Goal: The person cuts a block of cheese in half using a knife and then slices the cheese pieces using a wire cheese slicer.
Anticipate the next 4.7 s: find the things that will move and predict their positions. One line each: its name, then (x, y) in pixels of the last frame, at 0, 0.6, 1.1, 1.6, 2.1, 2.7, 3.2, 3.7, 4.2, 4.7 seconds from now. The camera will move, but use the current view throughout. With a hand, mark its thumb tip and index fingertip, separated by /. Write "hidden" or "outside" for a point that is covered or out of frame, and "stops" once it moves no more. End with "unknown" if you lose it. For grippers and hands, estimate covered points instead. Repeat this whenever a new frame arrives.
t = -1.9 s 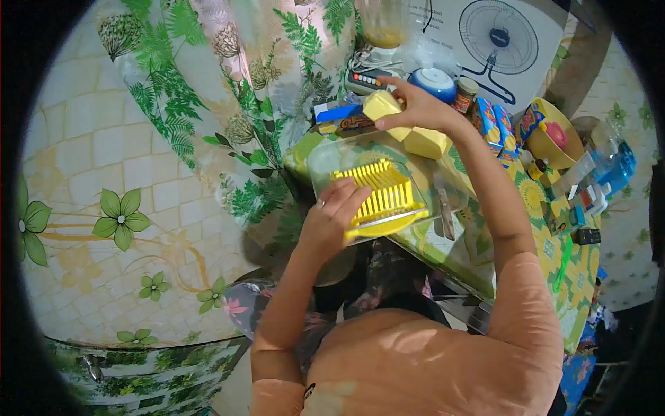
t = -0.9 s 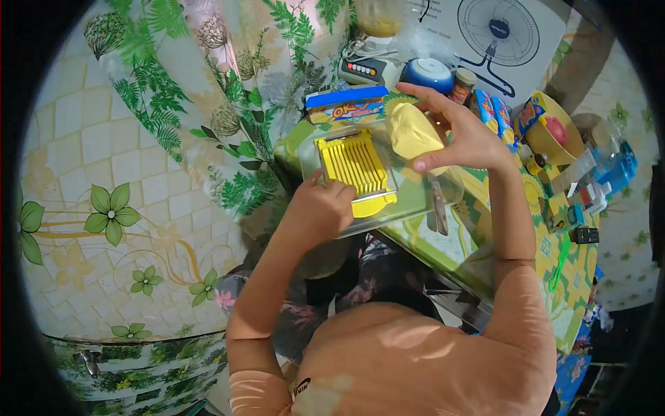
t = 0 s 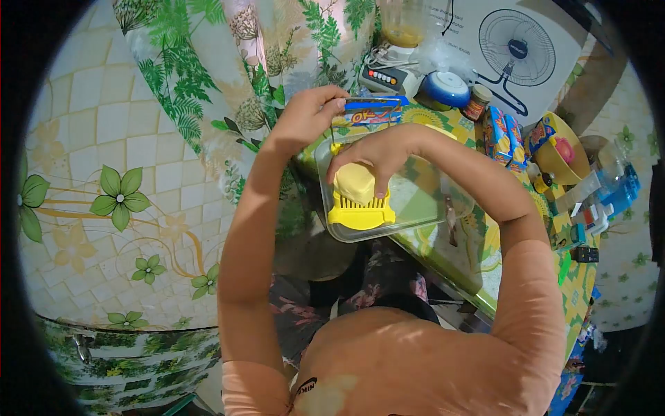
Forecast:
pale yellow cheese block: (355, 183) (359, 181) (371, 170) (368, 168) (363, 167) stops
left hand: (342, 103)/(346, 100) (341, 106)/(339, 101) (342, 110)/(345, 102) (340, 106)/(342, 98) (340, 108)/(344, 100) (343, 111)/(344, 104) (344, 113)/(347, 106) stops
right hand: (385, 199)/(330, 184) (365, 220)/(366, 147) (374, 207)/(374, 133) (370, 199)/(360, 131) (368, 199)/(356, 131) (369, 197)/(357, 132) (370, 196)/(359, 135) (371, 195)/(361, 136) (373, 197)/(361, 136) (371, 187)/(366, 137)

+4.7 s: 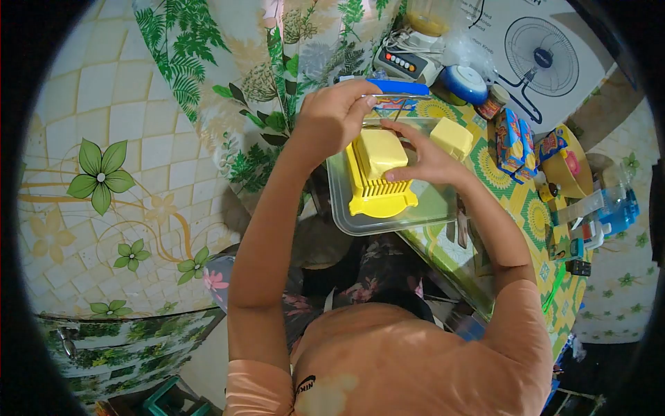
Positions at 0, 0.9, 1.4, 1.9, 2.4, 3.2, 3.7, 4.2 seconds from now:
pale yellow cheese block: (380, 152) (380, 151) (381, 151) (381, 151) (381, 151) (382, 151) (388, 151) (395, 151)
left hand: (370, 100)/(370, 92) (370, 102)/(371, 93) (369, 104)/(371, 95) (370, 104)/(373, 96) (370, 105)/(373, 96) (370, 106)/(371, 97) (374, 123)/(375, 114) (371, 132)/(371, 123)
right hand: (387, 179)/(383, 123) (386, 176)/(386, 123) (386, 174)/(387, 122) (385, 174)/(388, 123) (387, 175)/(388, 122) (389, 174)/(391, 123) (398, 196)/(390, 169) (397, 197)/(391, 170)

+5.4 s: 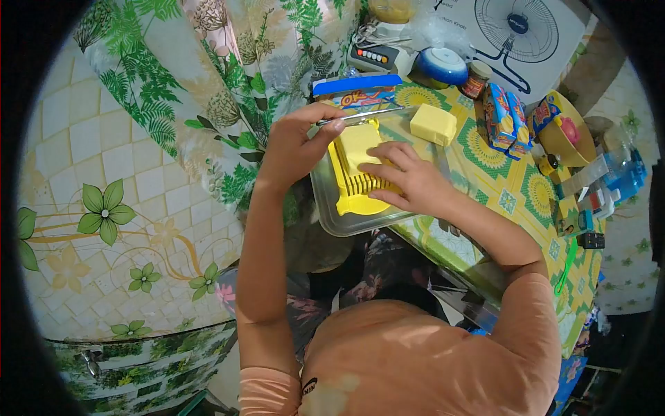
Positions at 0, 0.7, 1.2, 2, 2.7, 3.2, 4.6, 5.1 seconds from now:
left hand: (340, 122)/(340, 117) (340, 126)/(339, 119) (339, 127)/(339, 120) (342, 135)/(342, 126) (345, 162)/(346, 150) (350, 171)/(351, 158) (353, 185)/(356, 174) (352, 187)/(356, 176)
right hand: (377, 197)/(366, 168) (374, 179)/(383, 136) (374, 180)/(381, 136) (373, 182)/(381, 135) (374, 182)/(381, 142) (374, 182)/(383, 148) (373, 182)/(382, 144) (374, 183)/(389, 142)

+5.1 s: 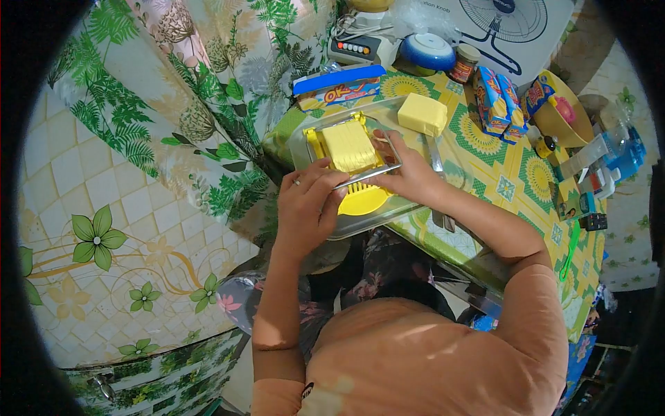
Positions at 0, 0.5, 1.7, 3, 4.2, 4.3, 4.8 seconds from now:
pale yellow cheese block: (349, 147) (349, 147) (349, 147) (342, 152) (332, 142) (321, 144) (326, 163)
left hand: (340, 190)/(343, 178) (340, 191)/(344, 179) (344, 210)/(348, 199) (347, 219)/(349, 208) (293, 172)/(287, 150) (283, 166)/(302, 141) (306, 163)/(331, 142)
right hand: (364, 181)/(377, 136) (372, 176)/(382, 118) (382, 202)/(373, 193) (362, 185)/(312, 129) (352, 167)/(309, 126) (345, 178)/(298, 125) (351, 222)/(302, 130)

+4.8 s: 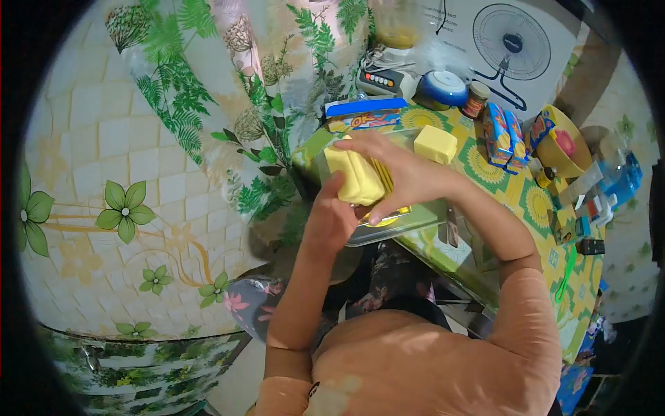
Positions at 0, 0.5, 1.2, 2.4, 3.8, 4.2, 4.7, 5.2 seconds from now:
pale yellow cheese block: (354, 175) (366, 156) (399, 136) (401, 161) (370, 161) stops
left hand: (338, 172)/(358, 159) (361, 167)/(367, 151) (374, 230)/(368, 188) (336, 124)/(337, 116) (337, 128)/(335, 123) stops
right hand: (371, 225)/(340, 144) (374, 211)/(363, 153) (405, 160)/(406, 117) (414, 185)/(403, 137) (367, 192)/(369, 146) (368, 191)/(368, 145) (366, 194)/(367, 143) (376, 188)/(369, 151)

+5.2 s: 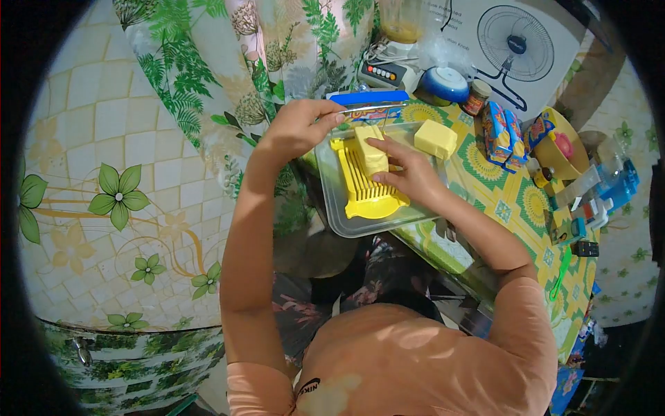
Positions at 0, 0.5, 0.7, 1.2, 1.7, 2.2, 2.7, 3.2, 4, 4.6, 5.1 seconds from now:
left hand: (340, 118)/(338, 112) (340, 119)/(336, 116) (341, 120)/(338, 117) (339, 118)/(339, 113) (339, 108)/(337, 107) (337, 101)/(336, 102) (337, 108)/(335, 105) (340, 106)/(338, 104) (338, 113)/(339, 109) (336, 125)/(337, 118) (340, 138)/(340, 131)

